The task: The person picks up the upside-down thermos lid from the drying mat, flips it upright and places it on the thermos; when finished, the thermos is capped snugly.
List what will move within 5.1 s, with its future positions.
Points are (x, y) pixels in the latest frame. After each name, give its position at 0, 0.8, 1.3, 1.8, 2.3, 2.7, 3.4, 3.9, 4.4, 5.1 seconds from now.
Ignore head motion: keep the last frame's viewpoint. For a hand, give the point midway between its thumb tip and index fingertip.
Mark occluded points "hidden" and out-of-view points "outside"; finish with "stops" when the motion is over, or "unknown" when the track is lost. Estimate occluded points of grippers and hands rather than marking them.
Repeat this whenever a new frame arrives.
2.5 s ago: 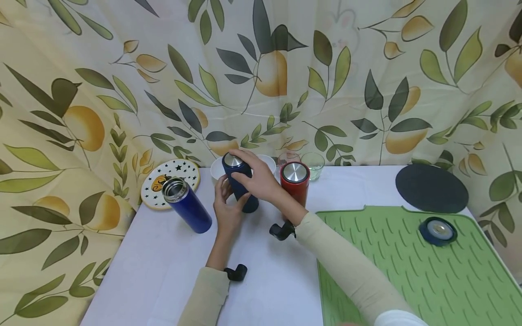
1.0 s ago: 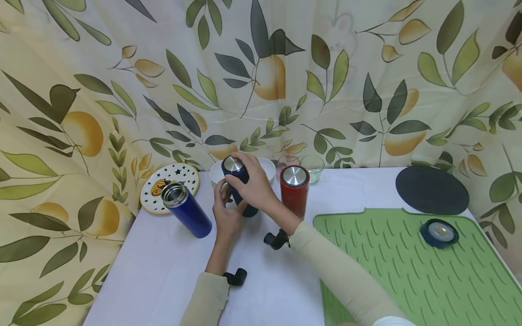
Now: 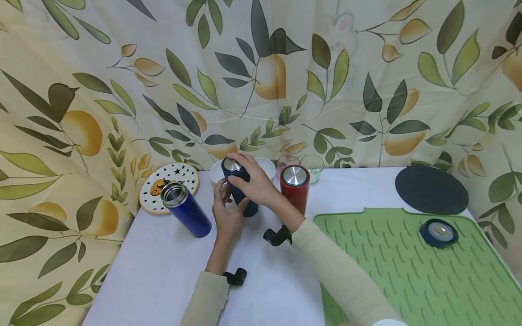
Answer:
glossy blue thermos lid with black top: (439, 233) (439, 233) (439, 233) (439, 233) (439, 233) (435, 234) (419, 229) (362, 228) (348, 232) (353, 219)
left hand: (247, 187) (243, 189) (242, 189) (256, 188) (418, 222) (436, 236) (425, 234) (372, 231) (355, 235) (343, 217)
right hand: (238, 165) (235, 166) (239, 169) (334, 182) (458, 188) (448, 213) (430, 215) (375, 215) (358, 219) (365, 209)

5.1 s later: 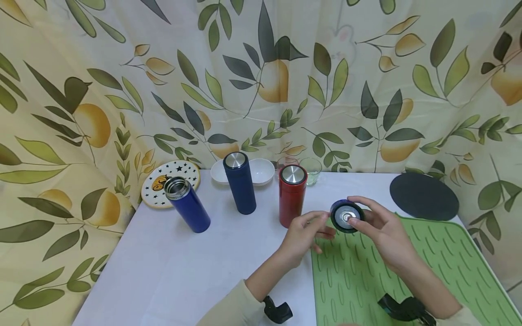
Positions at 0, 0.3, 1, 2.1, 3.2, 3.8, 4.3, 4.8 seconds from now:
glossy blue thermos lid with black top: (347, 216) (340, 214) (332, 212) (342, 217) (206, 177) (189, 183) (193, 184) (194, 186)
glossy blue thermos body: (188, 206) (188, 206) (188, 206) (188, 206) (188, 206) (202, 210) (206, 211) (206, 212)
left hand: (338, 215) (338, 213) (336, 210) (334, 215) (190, 204) (209, 207) stops
right hand: (359, 208) (352, 208) (349, 201) (350, 215) (209, 177) (193, 183) (197, 186) (202, 187)

